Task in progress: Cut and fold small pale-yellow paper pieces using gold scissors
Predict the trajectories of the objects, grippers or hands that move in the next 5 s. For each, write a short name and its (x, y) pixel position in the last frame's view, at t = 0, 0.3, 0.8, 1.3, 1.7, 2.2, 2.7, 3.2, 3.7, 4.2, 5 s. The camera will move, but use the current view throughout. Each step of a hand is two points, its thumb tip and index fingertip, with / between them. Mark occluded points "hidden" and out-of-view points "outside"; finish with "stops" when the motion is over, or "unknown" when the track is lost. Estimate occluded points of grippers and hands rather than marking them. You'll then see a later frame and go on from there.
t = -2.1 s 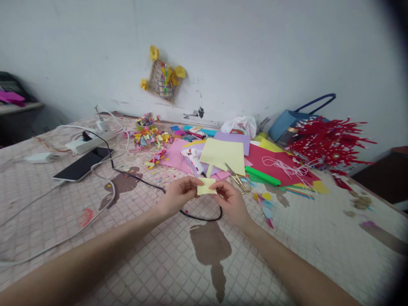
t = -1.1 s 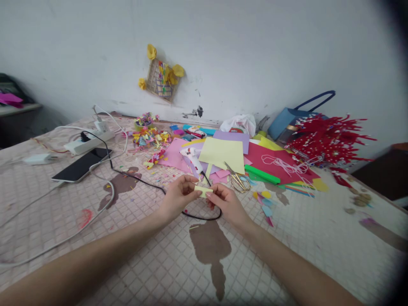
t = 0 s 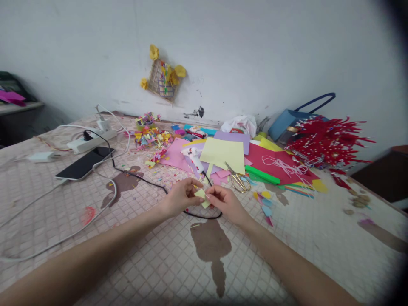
small pale-yellow paper piece: (202, 196) (203, 196) (201, 190) (206, 186) (206, 185) (204, 187) (204, 187) (203, 192) stops
left hand: (206, 201)/(202, 188) (205, 192)/(201, 187) (206, 192)/(202, 192) (200, 190)/(198, 184) (200, 192)/(200, 185) (204, 191)/(200, 189) stops
right hand: (207, 196)/(206, 199) (208, 195)/(208, 199) (207, 196)/(208, 201) (215, 188)/(213, 186) (214, 190)/(212, 185) (209, 191)/(211, 192) (208, 192)/(210, 186) (210, 189)/(209, 197) (208, 192)/(208, 196) (211, 187)/(209, 197) (207, 192)/(209, 197)

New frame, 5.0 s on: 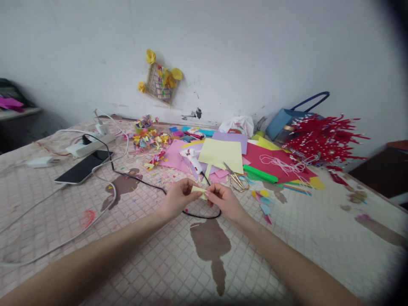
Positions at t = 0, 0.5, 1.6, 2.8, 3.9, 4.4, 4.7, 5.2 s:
left hand: (203, 194)/(198, 191) (205, 196)/(199, 184) (201, 188)/(196, 187) (202, 188)/(197, 193) (202, 189)/(196, 193) (202, 189)/(197, 193) (206, 197)/(201, 199) (203, 191)/(199, 197)
right hand: (205, 193)/(207, 197) (206, 191)/(208, 196) (207, 190)/(208, 197) (208, 189)/(209, 196) (230, 177)/(233, 178) (234, 178)/(239, 179) (210, 193)/(210, 196) (208, 194)/(210, 199)

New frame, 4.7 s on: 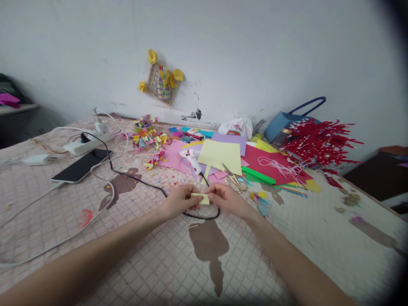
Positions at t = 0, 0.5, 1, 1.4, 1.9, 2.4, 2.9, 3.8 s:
left hand: (205, 198)/(200, 200) (202, 191)/(198, 198) (206, 198)/(204, 189) (206, 199)/(206, 190) (207, 203)/(208, 194) (206, 200)/(202, 192) (205, 197)/(200, 190) (202, 191)/(198, 185)
right hand: (209, 194)/(209, 197) (207, 195)/(209, 200) (206, 195)/(207, 194) (206, 196)/(206, 196) (206, 197)/(206, 199) (207, 195)/(207, 196) (208, 194)/(205, 191) (211, 192)/(212, 181)

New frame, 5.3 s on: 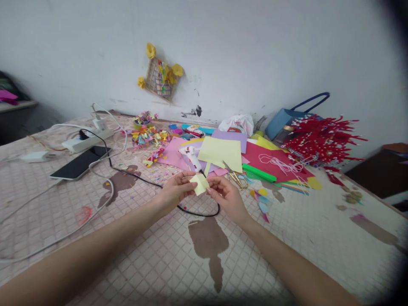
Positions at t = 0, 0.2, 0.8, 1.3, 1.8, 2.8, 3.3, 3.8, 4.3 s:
small pale-yellow paper piece: (200, 184) (199, 184) (200, 186) (200, 187) (200, 187) (200, 192) stops
left hand: (198, 184)/(197, 175) (198, 184)/(197, 175) (201, 188)/(199, 178) (201, 188)/(198, 177) (201, 189)/(198, 178) (201, 188)/(200, 183) (203, 192)/(202, 185) (204, 196)/(204, 186) (202, 193)/(200, 184)
right hand: (209, 190)/(207, 181) (208, 191)/(206, 182) (206, 193)/(206, 183) (210, 189)/(208, 185) (207, 192)/(206, 185) (207, 194)/(204, 195) (207, 196)/(200, 192) (209, 193)/(204, 192) (208, 194)/(204, 194)

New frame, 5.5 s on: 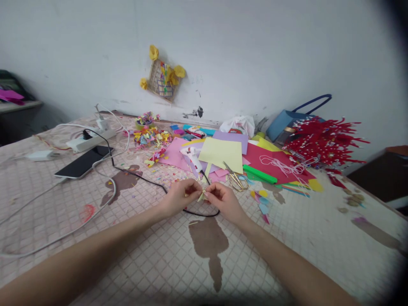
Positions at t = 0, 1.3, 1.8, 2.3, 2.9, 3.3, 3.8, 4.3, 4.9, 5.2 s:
left hand: (202, 193)/(202, 195) (204, 194)/(199, 197) (204, 197)/(200, 195) (205, 197)/(201, 194) (205, 191)/(199, 196) (207, 194)/(201, 198) stops
right hand: (205, 195)/(207, 196) (205, 197)/(205, 198) (207, 191)/(208, 197) (207, 191)/(208, 195) (213, 185)/(206, 193) (207, 191)/(208, 197) (206, 192)/(207, 198) (205, 193)/(207, 198) (208, 190)/(209, 197) (208, 191)/(207, 196)

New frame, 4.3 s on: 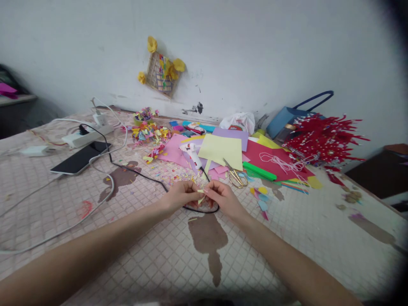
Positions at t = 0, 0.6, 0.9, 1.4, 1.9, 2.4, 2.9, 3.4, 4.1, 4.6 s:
small pale-yellow paper piece: (201, 195) (203, 193) (203, 192) (201, 193) (201, 195) (200, 191) (198, 189) (202, 186) stops
left hand: (208, 194)/(201, 197) (206, 192)/(201, 196) (207, 192)/(201, 196) (204, 192)/(202, 195) (201, 189)/(201, 192) (199, 185)/(202, 189) (198, 185)/(200, 187) (200, 182)/(202, 179) (204, 191)/(198, 193) (203, 188)/(198, 190)
right hand: (205, 190)/(207, 195) (207, 187)/(208, 194) (208, 188)/(207, 193) (207, 192)/(203, 193) (206, 195)/(200, 195) (205, 196)/(197, 193) (203, 196)/(194, 191) (207, 191)/(201, 190) stops

